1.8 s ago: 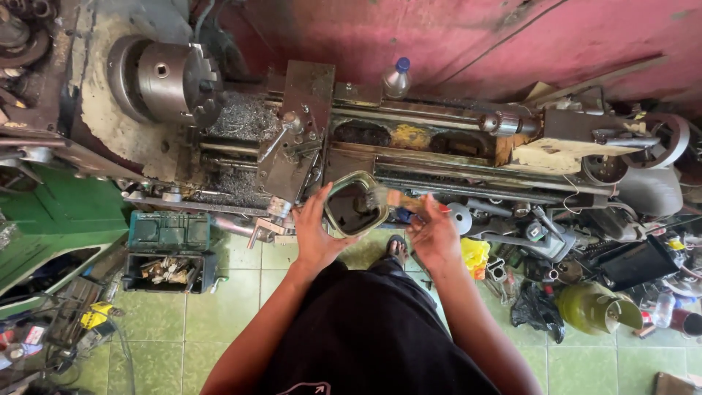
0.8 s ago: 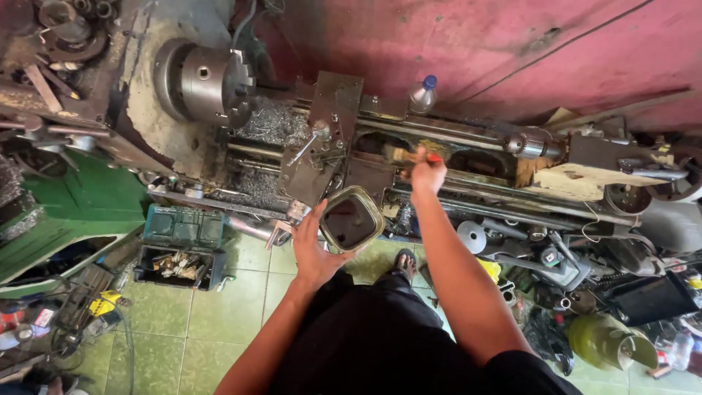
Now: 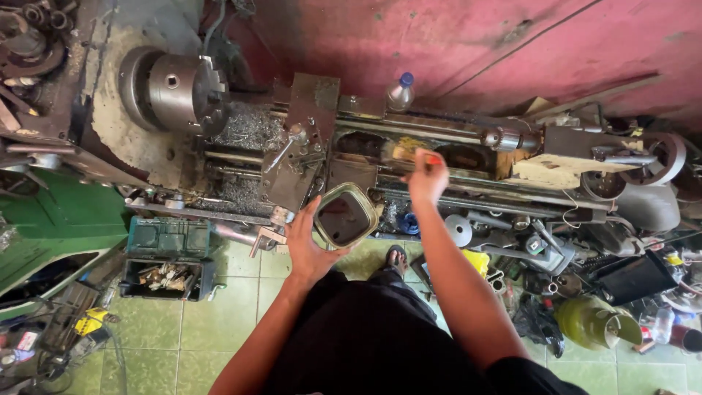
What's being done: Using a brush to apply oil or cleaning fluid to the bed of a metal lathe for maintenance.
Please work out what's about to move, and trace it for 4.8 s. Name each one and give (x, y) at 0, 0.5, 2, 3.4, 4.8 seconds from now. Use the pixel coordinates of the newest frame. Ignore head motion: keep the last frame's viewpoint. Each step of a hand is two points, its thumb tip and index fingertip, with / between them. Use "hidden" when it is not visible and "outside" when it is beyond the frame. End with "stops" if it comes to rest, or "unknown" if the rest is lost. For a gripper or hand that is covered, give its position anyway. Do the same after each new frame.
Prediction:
paintbrush with red-tipped wooden handle: (415, 156) (376, 153) (394, 185) (411, 194) (515, 214)
right hand: (421, 151)/(420, 156) (378, 149)/(378, 152) (398, 189)/(389, 187) (418, 202)/(411, 199) (519, 219)/(515, 219)

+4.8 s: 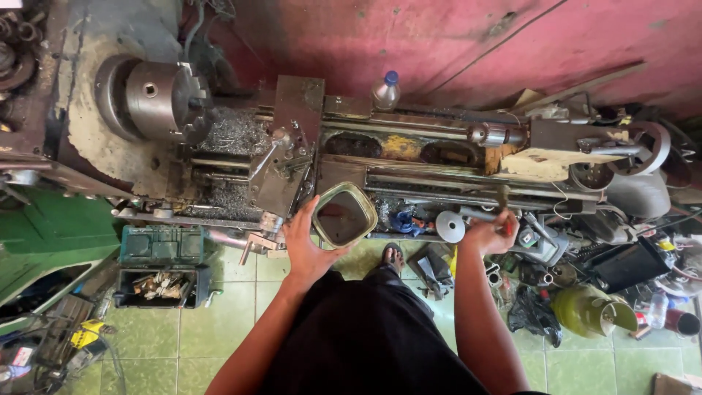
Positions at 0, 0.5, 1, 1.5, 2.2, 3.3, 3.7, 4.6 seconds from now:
square plastic oil container: (344, 215) (348, 217) (352, 220) (370, 217) (413, 207) (427, 209) (421, 207) (339, 212)
paintbrush with red-tipped wooden handle: (505, 208) (423, 196) (486, 181) (466, 196) (485, 196) (451, 217) (441, 214) (394, 149)
left hand: (354, 248)/(318, 197) (357, 250)/(322, 200) (363, 254)/(325, 202) (381, 250)/(342, 197) (421, 238)/(388, 187) (437, 233)/(404, 191) (427, 235)/(397, 192) (349, 245)/(312, 196)
right hand: (510, 213)/(505, 213) (426, 202)/(423, 197) (482, 182)/(481, 183) (467, 197)/(467, 199) (500, 197)/(495, 197) (447, 218)/(446, 218) (443, 213)/(441, 213) (401, 147)/(400, 147)

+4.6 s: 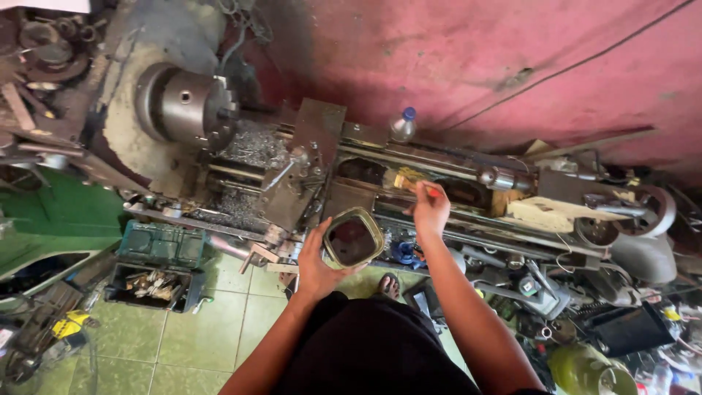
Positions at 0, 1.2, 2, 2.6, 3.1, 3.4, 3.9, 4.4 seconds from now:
square plastic oil container: (353, 238) (349, 245) (349, 244) (342, 247) (342, 249) (340, 250) (341, 251) (333, 254)
paintbrush with red-tipped wooden handle: (415, 185) (414, 174) (378, 161) (417, 173) (397, 164) (400, 165) (398, 176) (369, 161)
left hand: (358, 273)/(331, 218) (352, 279)/(330, 223) (350, 276)/(328, 222) (348, 279)/(321, 224) (346, 282)/(322, 226) (344, 281)/(319, 225) (345, 282)/(318, 227) (341, 288)/(311, 231)
right hand: (421, 184)/(421, 184) (411, 168)/(409, 168) (379, 163)/(378, 163) (415, 176)/(416, 173) (398, 163)/(400, 161) (401, 166)/(400, 164) (407, 184)/(397, 178) (362, 159)/(364, 159)

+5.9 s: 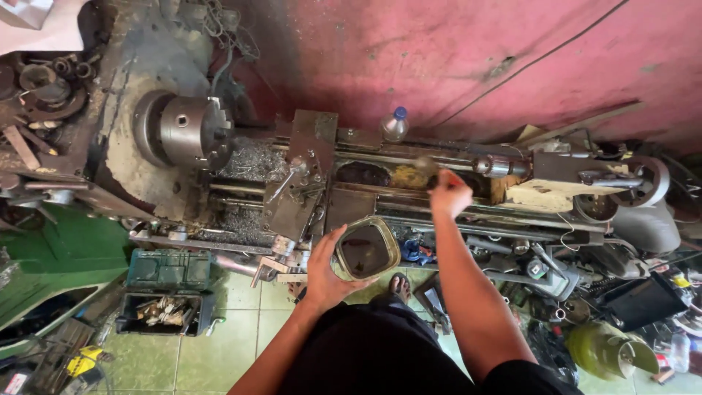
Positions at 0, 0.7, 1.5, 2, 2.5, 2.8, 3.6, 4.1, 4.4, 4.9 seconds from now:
square plastic oil container: (365, 249) (363, 249) (355, 246) (349, 249) (349, 250) (349, 249) (352, 244) stops
paintbrush with red-tipped wooden handle: (437, 173) (416, 172) (410, 169) (370, 160) (347, 149) (357, 154) (353, 153) (360, 152) (364, 162) (373, 151)
left hand: (374, 282)/(346, 227) (371, 282)/(344, 226) (360, 278)/(333, 223) (360, 282)/(327, 229) (357, 282)/(325, 230) (357, 281)/(326, 230) (360, 278)/(328, 224) (362, 277)/(332, 224) stops
right hand: (440, 174)/(443, 173) (409, 175)/(409, 169) (406, 171)/(405, 169) (367, 163)/(366, 160) (344, 153)/(341, 149) (355, 156)/(353, 152) (355, 157)/(353, 152) (365, 156)/(358, 152) (364, 171)/(356, 161) (371, 154)/(367, 151)

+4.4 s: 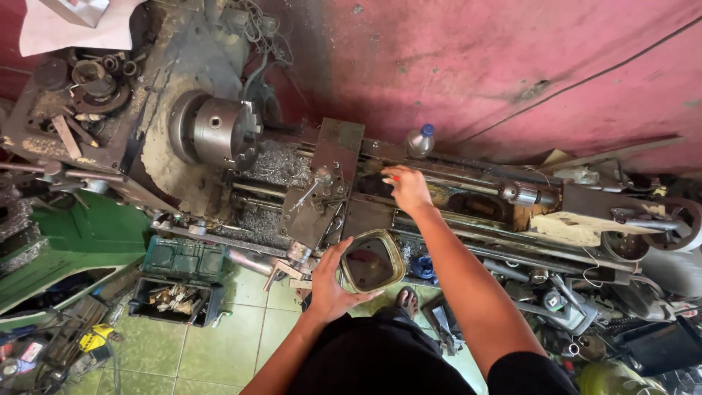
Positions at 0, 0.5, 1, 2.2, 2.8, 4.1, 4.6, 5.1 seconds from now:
paintbrush with red-tipped wooden handle: (388, 176) (397, 165) (400, 170) (397, 170) (389, 173) (385, 173) (395, 175) (403, 175)
right hand: (387, 184)/(380, 174) (396, 168)/(392, 164) (406, 173)/(400, 170) (402, 175)/(400, 166) (389, 174)/(384, 167) (385, 180)/(381, 172) (396, 178)/(396, 171) (407, 173)/(404, 176)

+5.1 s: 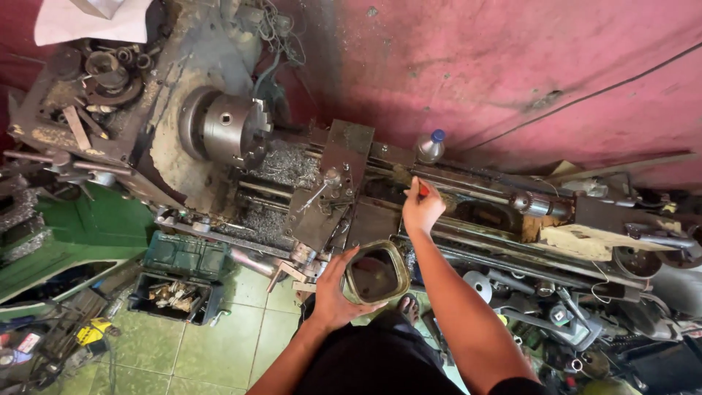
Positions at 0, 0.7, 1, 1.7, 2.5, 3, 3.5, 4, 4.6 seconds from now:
square plastic oil container: (376, 273) (378, 274) (373, 273) (368, 269) (367, 256) (367, 262) (363, 259) (357, 262) (361, 265)
paintbrush with red-tipped wooden handle: (411, 180) (422, 182) (390, 175) (387, 177) (391, 166) (396, 170) (401, 173) (403, 174) (407, 178)
left hand: (383, 304)/(357, 249) (385, 303)/(357, 249) (380, 304)/(354, 248) (375, 300)/(345, 246) (371, 288)/(343, 230) (371, 295)/(346, 235) (369, 294)/(338, 233) (364, 295)/(334, 234) (367, 297)/(340, 239)
right hand: (416, 178)/(412, 181) (426, 178)/(424, 177) (389, 176)/(386, 175) (385, 180)/(383, 179) (399, 169)/(392, 171) (403, 175)/(397, 172) (408, 180)/(399, 179) (410, 181)/(401, 175) (417, 186)/(406, 177)

